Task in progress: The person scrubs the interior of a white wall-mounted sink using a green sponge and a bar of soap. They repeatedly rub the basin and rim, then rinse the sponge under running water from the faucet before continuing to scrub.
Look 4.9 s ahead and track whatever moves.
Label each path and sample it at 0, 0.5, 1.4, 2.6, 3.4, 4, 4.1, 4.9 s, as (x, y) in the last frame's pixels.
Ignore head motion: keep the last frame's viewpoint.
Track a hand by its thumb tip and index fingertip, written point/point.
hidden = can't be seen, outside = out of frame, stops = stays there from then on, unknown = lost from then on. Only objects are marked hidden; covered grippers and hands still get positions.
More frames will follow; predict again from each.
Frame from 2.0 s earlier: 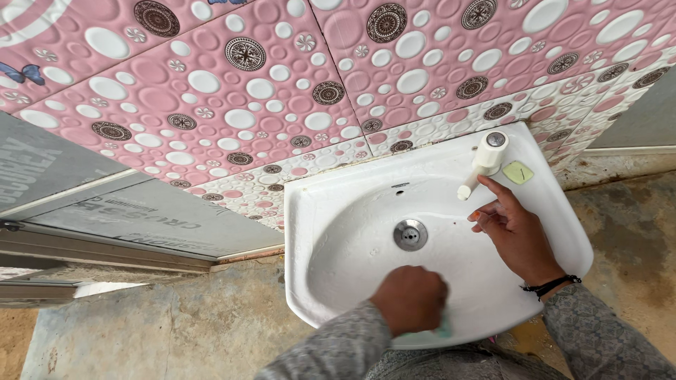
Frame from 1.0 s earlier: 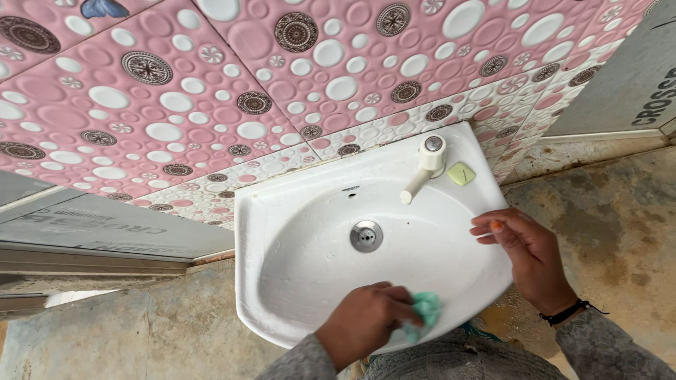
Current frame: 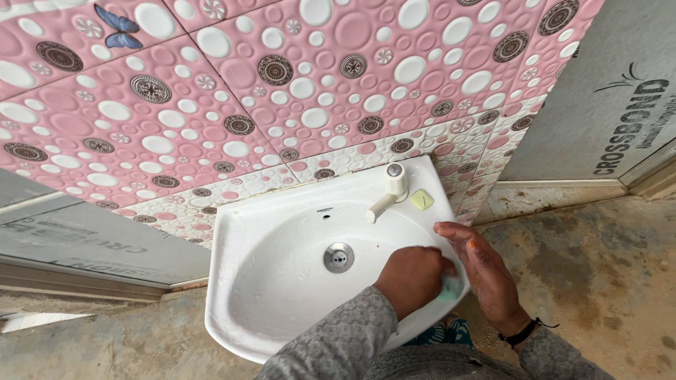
green scrubbing sponge cloth: (451, 287) (452, 285) (389, 308) (393, 294) (401, 241) (407, 243) (384, 235) (387, 233)
left hand: (435, 278)/(449, 278) (440, 274)/(446, 273) (398, 303)/(400, 290) (406, 295)/(404, 280) (394, 226)/(391, 218) (391, 224)/(387, 223) (382, 221)/(381, 221) (382, 215)/(371, 219)
right hand: (476, 241)/(443, 231) (479, 241)/(445, 224) (418, 274)/(408, 258) (418, 286)/(427, 290) (444, 258)/(445, 258) (436, 261)/(439, 267) stops

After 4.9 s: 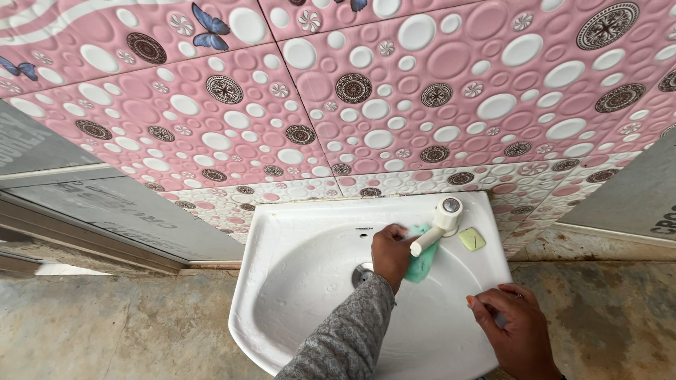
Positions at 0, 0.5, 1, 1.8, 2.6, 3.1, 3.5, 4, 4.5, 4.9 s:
green scrubbing sponge cloth: (420, 256) (415, 271) (430, 276) (415, 284) (427, 304) (420, 314) (419, 296) (414, 318) (436, 309) (438, 306)
left hand: (419, 237)/(406, 238) (419, 256)/(411, 250) (426, 257)/(418, 252) (421, 271)/(410, 264) (423, 284)/(429, 286) (427, 309)/(431, 296) (420, 284)/(422, 283) (419, 303)/(421, 300) (430, 319)/(433, 291) (435, 311)/(436, 280)

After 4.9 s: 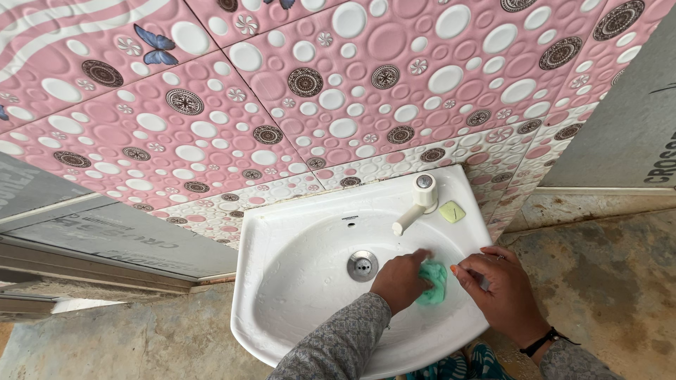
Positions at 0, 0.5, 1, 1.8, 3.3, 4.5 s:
green scrubbing sponge cloth: (432, 282) (424, 298) (443, 300) (412, 294) (395, 314) (379, 313)
left hand: (429, 288)/(427, 258) (408, 302)/(411, 303) (445, 324)/(444, 301) (405, 293)/(412, 284) (393, 313)/(401, 301) (380, 318)/(385, 300)
right hand: (457, 271)/(459, 277) (456, 271)/(459, 275) (456, 271)/(457, 273) (454, 272)/(456, 276) (450, 275)/(453, 275) (433, 296)/(423, 291)

